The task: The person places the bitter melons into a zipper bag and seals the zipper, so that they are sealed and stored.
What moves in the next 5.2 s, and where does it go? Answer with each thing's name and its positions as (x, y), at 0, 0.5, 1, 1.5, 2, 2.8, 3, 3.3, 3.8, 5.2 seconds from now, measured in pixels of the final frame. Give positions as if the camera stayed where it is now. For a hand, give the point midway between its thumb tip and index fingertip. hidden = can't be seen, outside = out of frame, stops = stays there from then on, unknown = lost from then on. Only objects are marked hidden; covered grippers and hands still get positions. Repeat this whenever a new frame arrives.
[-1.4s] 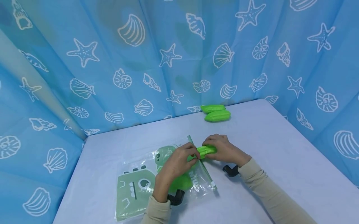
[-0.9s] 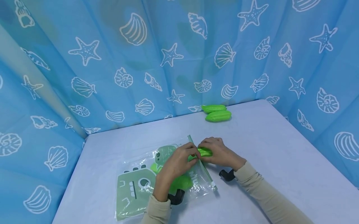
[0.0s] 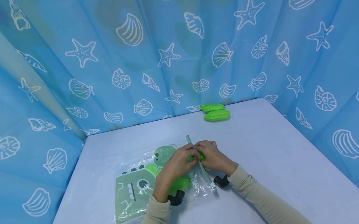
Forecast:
green bitter melon: (217, 115) (217, 115) (217, 115) (217, 115) (217, 115) (215, 116) (216, 116) (218, 114) (217, 120) (212, 144)
right hand: (198, 154) (196, 153) (200, 145) (208, 134) (213, 122) (221, 113) (222, 114) (224, 114) (225, 120) (219, 140)

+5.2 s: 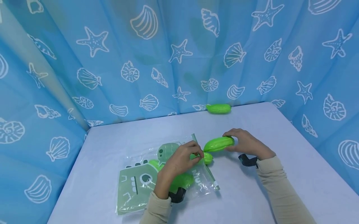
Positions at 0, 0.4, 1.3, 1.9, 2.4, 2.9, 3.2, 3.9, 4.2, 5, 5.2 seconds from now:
green bitter melon: (219, 144) (216, 146) (210, 151) (206, 153) (204, 154) (201, 155) (200, 155) (196, 157) hidden hidden hidden
right hand: (225, 142) (221, 144) (214, 149) (210, 152) (207, 154) (204, 155) (203, 154) (200, 157) (198, 158) (197, 156) (198, 153)

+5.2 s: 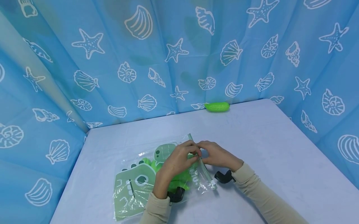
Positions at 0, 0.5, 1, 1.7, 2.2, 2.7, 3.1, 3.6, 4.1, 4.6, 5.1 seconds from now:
clear zipper bag with green dinosaur print: (163, 179) (162, 178) (159, 177) (157, 176) (158, 175) (157, 174) (156, 176) stops
green bitter melon: (218, 107) (218, 107) (218, 107) (218, 107) (216, 107) (218, 109) (217, 113) (216, 118) (213, 125) (210, 131) (203, 140)
left hand: (202, 155) (201, 154) (194, 150) (193, 149) (193, 150) (193, 150) (192, 150) (193, 151) stops
right hand: (197, 152) (205, 139) (214, 121) (223, 107) (224, 107) (225, 110) (226, 115) (225, 119) (222, 125) (220, 129) (213, 137)

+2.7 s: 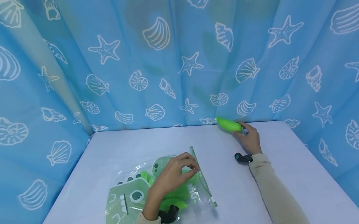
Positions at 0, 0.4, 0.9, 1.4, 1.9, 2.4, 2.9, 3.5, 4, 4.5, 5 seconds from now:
green bitter melon: (229, 126) (228, 130) (227, 135) (223, 142) (220, 149) (212, 159) (205, 166) (202, 168) (198, 169) (193, 172) (195, 172)
right hand: (236, 127) (236, 132) (235, 137) (232, 143) (229, 148) (222, 155) (213, 161) (208, 163) (205, 164) (201, 164) (201, 165)

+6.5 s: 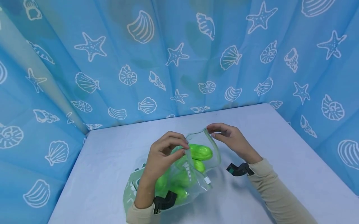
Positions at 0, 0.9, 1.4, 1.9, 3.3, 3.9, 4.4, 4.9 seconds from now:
clear zipper bag with green dinosaur print: (173, 173) (204, 164) (196, 168) (193, 161) (202, 149) (206, 149) (204, 150) (203, 152)
green bitter melon: (199, 152) (219, 152) (215, 156) (207, 151) hidden hidden hidden hidden
left hand: (188, 148) (175, 144) (174, 139) (160, 141) (153, 130) stops
right hand: (212, 130) (229, 119) (230, 128) (234, 115) (223, 129) (161, 133) (175, 129) (193, 127)

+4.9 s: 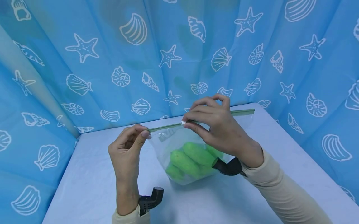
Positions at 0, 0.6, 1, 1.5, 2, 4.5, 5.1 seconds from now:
clear zipper bag with green dinosaur print: (197, 149) (197, 148) (195, 148) (195, 148) (195, 149) (199, 159) (200, 162)
left hand: (150, 130) (149, 130) (148, 130) (148, 130) (147, 130) (149, 136) (154, 176)
right hand: (187, 125) (202, 123) (211, 121) (219, 121) (229, 120) (196, 150) (218, 131)

